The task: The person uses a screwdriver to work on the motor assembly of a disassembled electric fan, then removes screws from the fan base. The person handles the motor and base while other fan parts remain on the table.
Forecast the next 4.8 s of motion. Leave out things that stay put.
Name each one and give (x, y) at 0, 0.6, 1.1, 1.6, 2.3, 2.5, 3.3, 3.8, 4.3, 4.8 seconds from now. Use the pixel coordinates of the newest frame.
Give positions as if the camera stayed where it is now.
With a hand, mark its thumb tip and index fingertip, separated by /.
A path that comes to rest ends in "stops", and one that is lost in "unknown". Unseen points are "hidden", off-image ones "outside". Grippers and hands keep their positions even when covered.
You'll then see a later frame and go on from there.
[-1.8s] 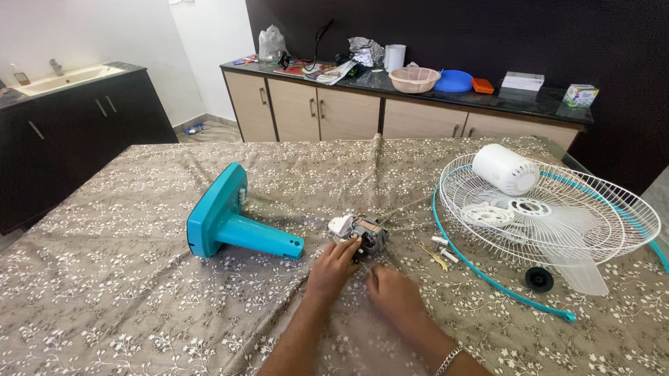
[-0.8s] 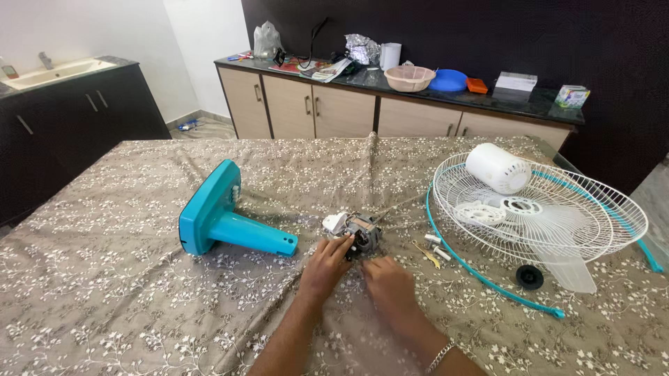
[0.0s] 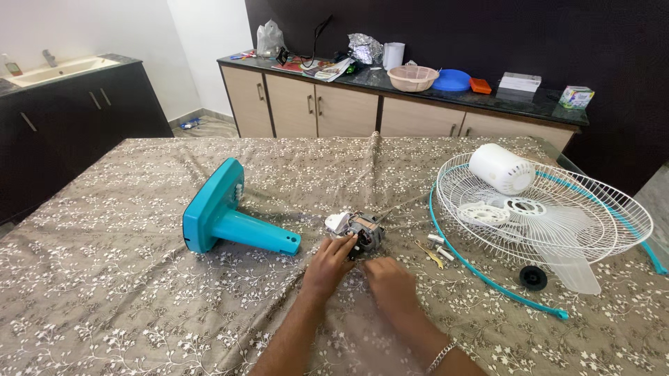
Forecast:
green-handled screwdriver: hidden hidden hidden (367, 259) (373, 269) (374, 271) (369, 269) (365, 268) (373, 260) (385, 251)
dark gearbox cover plate: (354, 251) (354, 251) (354, 251) (354, 251) (354, 251) (354, 251) (354, 251) (354, 251) (358, 251) (368, 243)

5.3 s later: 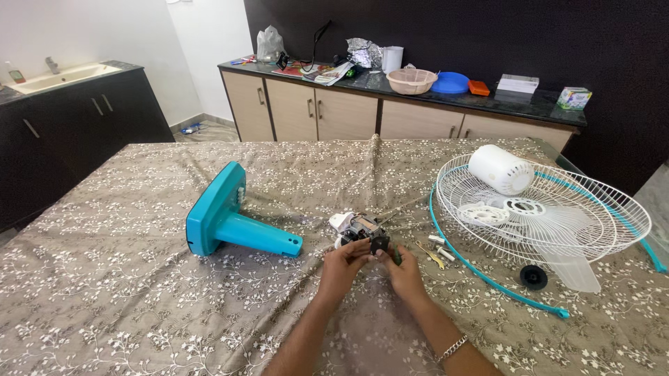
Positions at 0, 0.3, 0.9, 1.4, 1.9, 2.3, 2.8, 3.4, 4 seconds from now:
green-handled screwdriver: (393, 253) (392, 253) (391, 254) (389, 255) (389, 256) (392, 253) (393, 254) (410, 248) (427, 250)
dark gearbox cover plate: (378, 243) (376, 245) (377, 243) (377, 242) (377, 243) (375, 243) (373, 271) stops
left hand: (369, 258)/(370, 239) (369, 261)/(368, 247) (367, 259)/(365, 252) (368, 257)/(363, 252) (370, 258)/(364, 257) (366, 258)/(363, 251) (365, 256)/(362, 252) (371, 263)/(370, 255) (380, 275)/(378, 263)
right hand: (378, 252)/(379, 252) (376, 254)/(378, 256) (376, 254)/(381, 259) (373, 254)/(383, 260) (374, 255)/(380, 259) (379, 251)/(382, 255) (378, 249)/(377, 245) (397, 247)/(396, 247) (420, 255)/(422, 254)

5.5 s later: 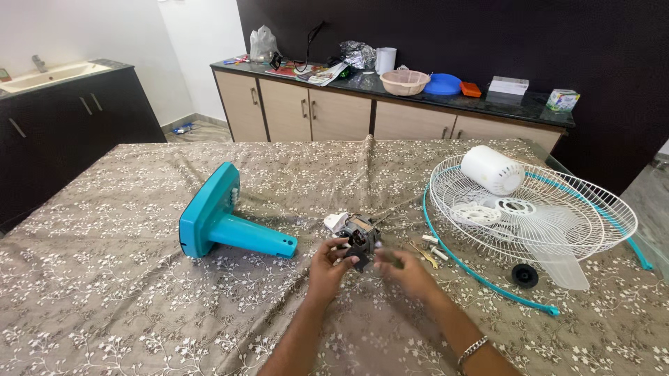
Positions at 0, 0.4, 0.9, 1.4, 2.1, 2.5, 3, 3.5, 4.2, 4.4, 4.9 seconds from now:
green-handled screwdriver: (391, 258) (403, 245) (418, 237) (415, 237) (368, 249) (364, 247) (359, 246) (361, 246) (377, 252) (378, 252) (388, 254)
dark gearbox cover plate: (359, 257) (386, 238) (416, 243) (407, 237) stops
left hand: (354, 260)/(346, 242) (350, 252)/(342, 249) (347, 250)/(331, 236) (344, 250)/(332, 237) (346, 254)/(335, 240) (346, 253)/(333, 237) (345, 251)/(337, 238) (344, 251)/(336, 229) (344, 257)/(343, 243) (344, 262)/(341, 243) (356, 261)/(353, 246)
right hand: (376, 264)/(375, 256) (395, 251)/(396, 257) (415, 242)/(418, 236) (410, 246)/(418, 239) (360, 251)/(363, 251) (351, 254)/(356, 246) (347, 249)/(351, 241) (352, 252)/(356, 240) (367, 253)/(362, 252) (370, 254)/(363, 257) (377, 251)/(374, 253)

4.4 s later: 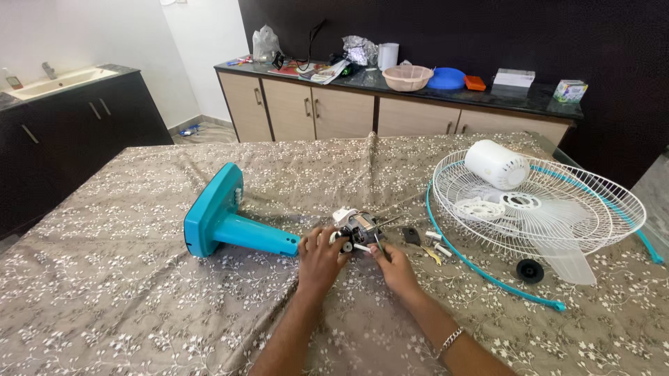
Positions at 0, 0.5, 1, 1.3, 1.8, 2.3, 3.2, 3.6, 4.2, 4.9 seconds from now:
green-handled screwdriver: (382, 250) (391, 251) (382, 259) (382, 258) (383, 258) (385, 256) (384, 251) (429, 216) (426, 224) (404, 238)
white plastic gear shaft: (358, 247) (364, 249) (359, 248) (360, 246) (362, 251) (362, 252) (368, 249) (419, 213) (422, 226) (422, 224)
left hand: (348, 259)/(344, 241) (359, 259)/(356, 244) (352, 249)/(351, 240) (352, 246)/(350, 241) (358, 249)/(354, 244) (356, 251)/(348, 236) (332, 239)/(337, 242) (324, 238)/(334, 243) (326, 240)/(327, 238) (337, 252)/(343, 231)
right hand: (373, 251)/(367, 254) (380, 248)/(377, 251) (370, 255)/(370, 254) (372, 256)/(370, 255) (373, 256)/(371, 254) (376, 253)/(373, 263) (366, 259)/(370, 246) (416, 221)/(422, 206) (417, 234)/(422, 220) (388, 242)/(397, 240)

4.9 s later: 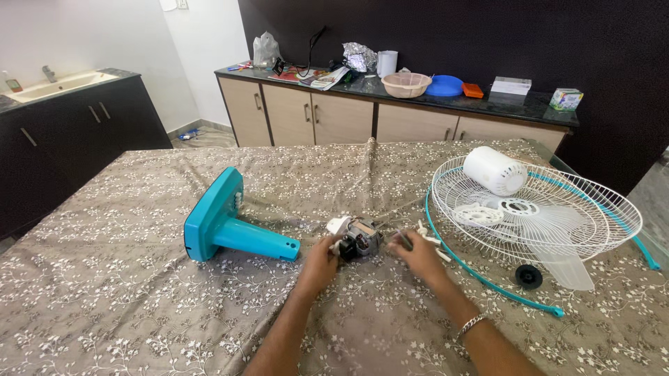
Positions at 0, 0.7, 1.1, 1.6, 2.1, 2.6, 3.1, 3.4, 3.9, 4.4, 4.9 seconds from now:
metal fan motor assembly: (358, 237) (362, 239) (363, 240) (368, 238) (372, 237) (371, 238) (368, 238) (364, 233) (362, 233) (371, 235) (372, 236)
green-handled screwdriver: (403, 241) (379, 253) (384, 255) (393, 253) (401, 251) (402, 252) (405, 244) (401, 255) (399, 253) (400, 254) (392, 257)
left hand: (337, 256)/(343, 235) (359, 267)/(350, 252) (348, 263)/(332, 229) (350, 259)/(332, 234) (358, 251)/(337, 231) (371, 269)/(375, 234) (361, 261)/(362, 229) (361, 253)/(352, 228) (360, 252)/(353, 233) (373, 266)/(369, 240) (375, 263)/(369, 245)
right hand: (388, 246)/(396, 243) (362, 264)/(381, 257) (371, 260)/(384, 260) (375, 260)/(394, 259) (386, 254)/(399, 256) (386, 253)/(398, 249) (407, 252)/(404, 230) (392, 256)/(397, 240) (392, 254)/(392, 243) (393, 256)/(397, 248) (385, 260)/(394, 251)

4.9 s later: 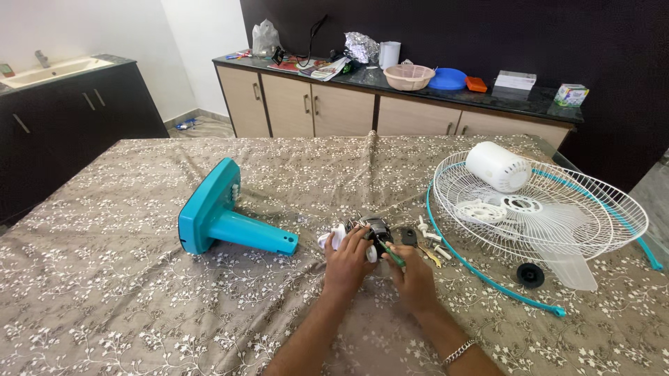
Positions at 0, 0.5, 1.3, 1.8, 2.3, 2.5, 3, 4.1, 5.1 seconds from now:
green-handled screwdriver: (393, 256) (393, 256) (390, 249) (384, 246) (379, 245) (377, 241) (385, 247) stops
right hand: (386, 258)/(395, 250) (386, 259)/(394, 251) (386, 258)/(393, 251) (383, 262)/(385, 247) (381, 262)/(374, 254) (375, 266)/(373, 255) (383, 264)/(381, 254) (389, 264)/(382, 251) (389, 259)/(390, 252)

